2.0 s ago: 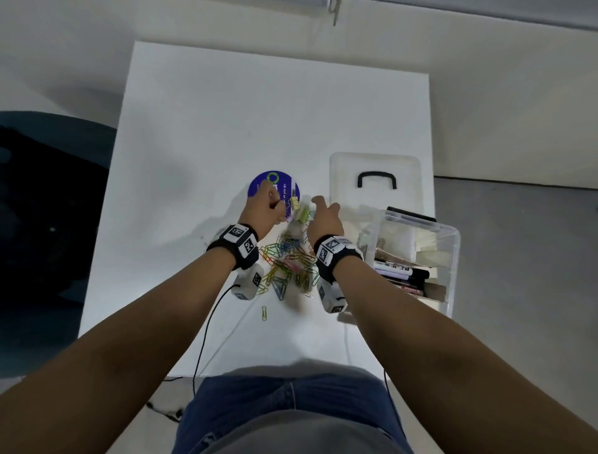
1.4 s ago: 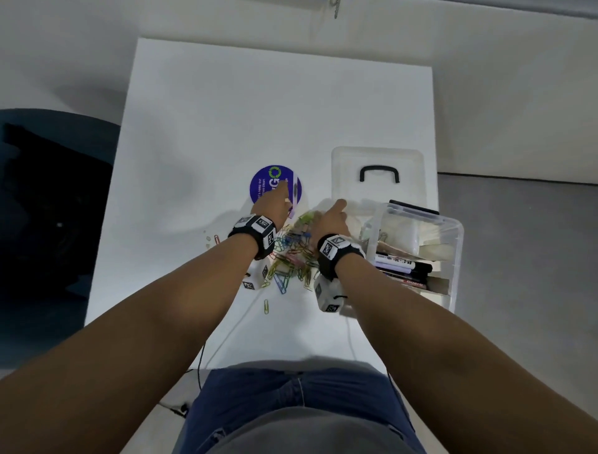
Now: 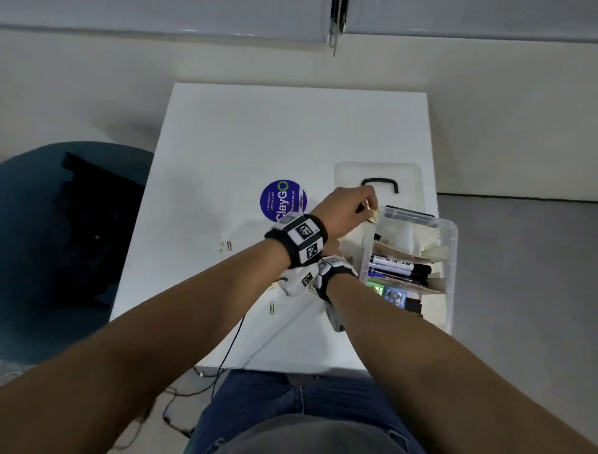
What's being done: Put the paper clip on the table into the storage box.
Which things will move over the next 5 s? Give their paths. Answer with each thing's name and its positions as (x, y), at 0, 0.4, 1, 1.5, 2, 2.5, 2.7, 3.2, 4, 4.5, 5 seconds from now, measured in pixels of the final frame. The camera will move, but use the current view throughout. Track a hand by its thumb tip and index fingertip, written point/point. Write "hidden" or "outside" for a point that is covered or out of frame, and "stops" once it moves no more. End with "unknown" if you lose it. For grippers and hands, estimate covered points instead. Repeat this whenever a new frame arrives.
bunch of small gold clips: (370, 210) (385, 238) stops
left hand: (368, 209)/(371, 207) (388, 233)/(404, 215) (295, 243)/(300, 235) (302, 246)/(296, 234) (276, 232)/(281, 237) (298, 227)/(295, 218) (295, 228)/(293, 223) (376, 208)/(376, 212) (280, 220)/(288, 221) (285, 240)/(290, 231) (292, 243)/(300, 246)

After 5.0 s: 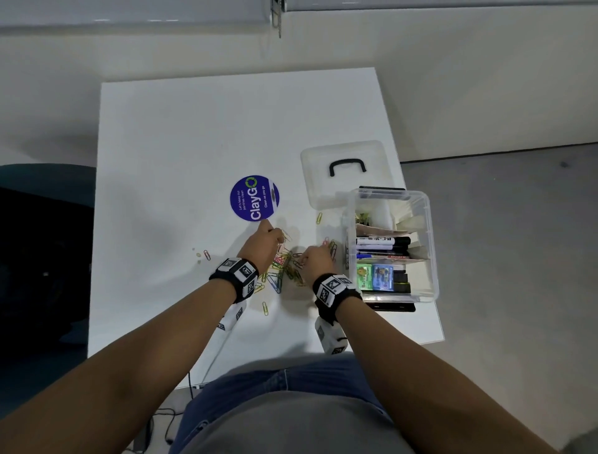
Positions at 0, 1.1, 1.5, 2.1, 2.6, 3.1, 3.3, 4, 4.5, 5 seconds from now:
bunch of colored paper clips: (285, 267) (285, 267) (285, 267) (285, 267) (285, 267) (268, 273) (282, 278) stops
left hand: (273, 240)/(281, 242) (369, 217)/(377, 204) (241, 245)/(227, 223) (256, 270)/(252, 238) (257, 298)/(251, 248) (252, 270)/(252, 266) (244, 263)/(244, 262) (383, 207)/(383, 206) (387, 208)/(393, 208) (285, 259)/(280, 230)
right hand: (306, 263)/(306, 260) (396, 206)/(387, 201) (302, 254)/(309, 234) (304, 239)/(312, 214) (290, 274)/(302, 243) (298, 269)/(291, 261) (299, 258)/(293, 257) (401, 199)/(403, 197) (417, 209)/(405, 204) (311, 262)/(307, 245)

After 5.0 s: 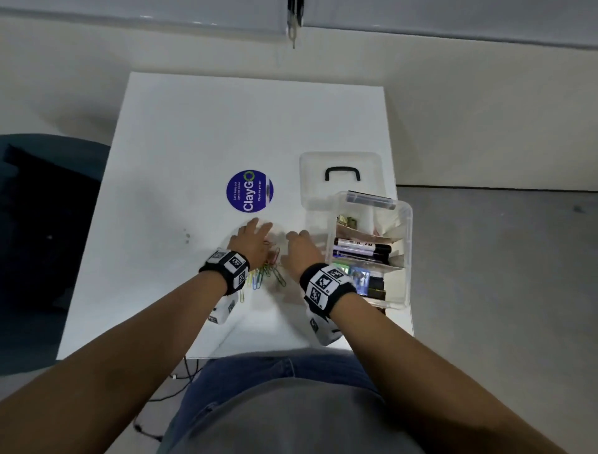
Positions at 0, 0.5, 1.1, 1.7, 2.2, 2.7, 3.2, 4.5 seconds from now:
bunch of colored paper clips: (266, 271) (257, 261) (244, 263) stops
left hand: (267, 250)/(267, 223) (246, 264)/(255, 253) (237, 242)/(242, 238) (317, 193)/(319, 188) (388, 206)/(393, 206) (303, 208)/(315, 204) (231, 295)/(199, 263) (228, 259)/(227, 258)
right hand: (289, 254)/(289, 239) (274, 277)/(274, 255) (283, 254)/(281, 257) (349, 209)/(348, 207) (402, 226)/(398, 222) (334, 224)/(330, 214) (282, 275)/(300, 254) (270, 255)/(265, 250)

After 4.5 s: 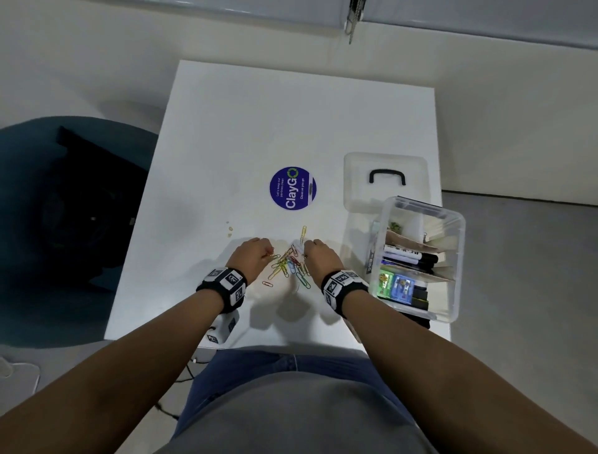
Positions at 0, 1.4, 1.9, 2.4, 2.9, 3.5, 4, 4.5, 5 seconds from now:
bunch of colored paper clips: (289, 264) (289, 264) (289, 264) (289, 264) (295, 263) (302, 265) stops
left hand: (271, 255)/(270, 254) (377, 201)/(386, 195) (300, 268)/(307, 247) (258, 283)/(254, 252) (285, 269)/(288, 260) (315, 239)/(317, 236) (447, 216)/(447, 215) (381, 208)/(387, 208) (266, 290)/(266, 275)
right hand: (314, 255)/(308, 249) (413, 223)/(410, 211) (335, 286)/(344, 267) (301, 287)/(316, 242) (305, 271)/(302, 257) (342, 234)/(342, 231) (458, 216)/(459, 215) (416, 219)/(408, 211) (309, 283)/(316, 243)

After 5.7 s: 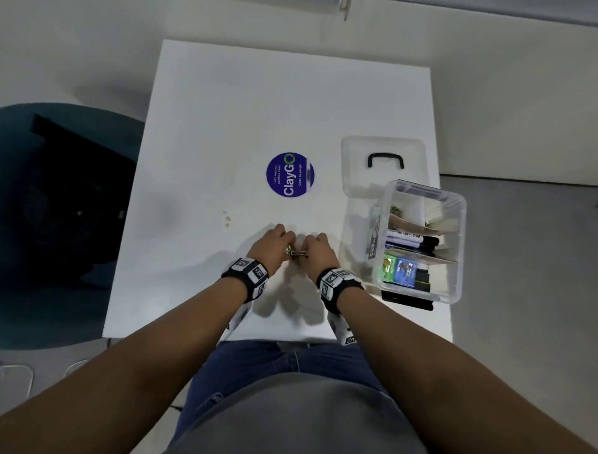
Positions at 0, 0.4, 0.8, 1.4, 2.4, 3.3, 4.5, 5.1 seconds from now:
bunch of colored paper clips: (296, 253) (300, 254) (296, 257) (296, 257) (296, 257) (296, 257) (301, 263) (396, 201)
left hand: (284, 257)/(289, 245) (285, 251)/(284, 248) (297, 230)/(294, 230) (441, 209)/(445, 203) (270, 261)/(266, 254) (279, 254)/(282, 253) (291, 256)/(291, 253) (391, 201)/(388, 199)
right hand: (302, 255)/(306, 248) (315, 253)/(312, 248) (347, 219)/(347, 217) (464, 214)/(462, 205) (315, 262)/(309, 242) (320, 246)/(312, 249) (328, 247)/(320, 248) (415, 201)/(405, 200)

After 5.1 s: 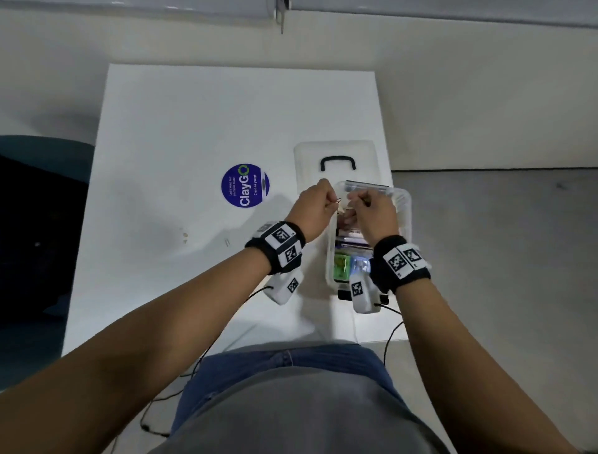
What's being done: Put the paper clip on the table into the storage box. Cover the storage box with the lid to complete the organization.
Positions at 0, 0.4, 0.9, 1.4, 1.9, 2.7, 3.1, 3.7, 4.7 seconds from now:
translucent lid with black handle: (336, 168) (336, 168) (336, 168) (336, 168) (336, 168) (336, 168) (336, 168) (332, 167) (257, 169)
clear storage box with stationery: (368, 238) (368, 238) (368, 238) (368, 238) (368, 238) (368, 238) (368, 238) (362, 238) (257, 264)
bunch of colored paper clips: (340, 202) (358, 209) (379, 216) stops
left hand: (333, 202)/(330, 201) (384, 203)/(394, 193) (223, 235)/(237, 230) (218, 256)/(225, 251) (242, 290)/(252, 284) (360, 199)/(359, 198) (356, 172)/(357, 172) (303, 195)/(311, 184) (209, 218)/(211, 212)
right hand: (357, 200)/(348, 200) (404, 211)/(398, 195) (278, 251)/(272, 245) (280, 272)/(274, 263) (275, 275)/(264, 270) (380, 198)/(377, 191) (411, 209)/(413, 194) (402, 241)/(399, 219) (330, 155)/(317, 167)

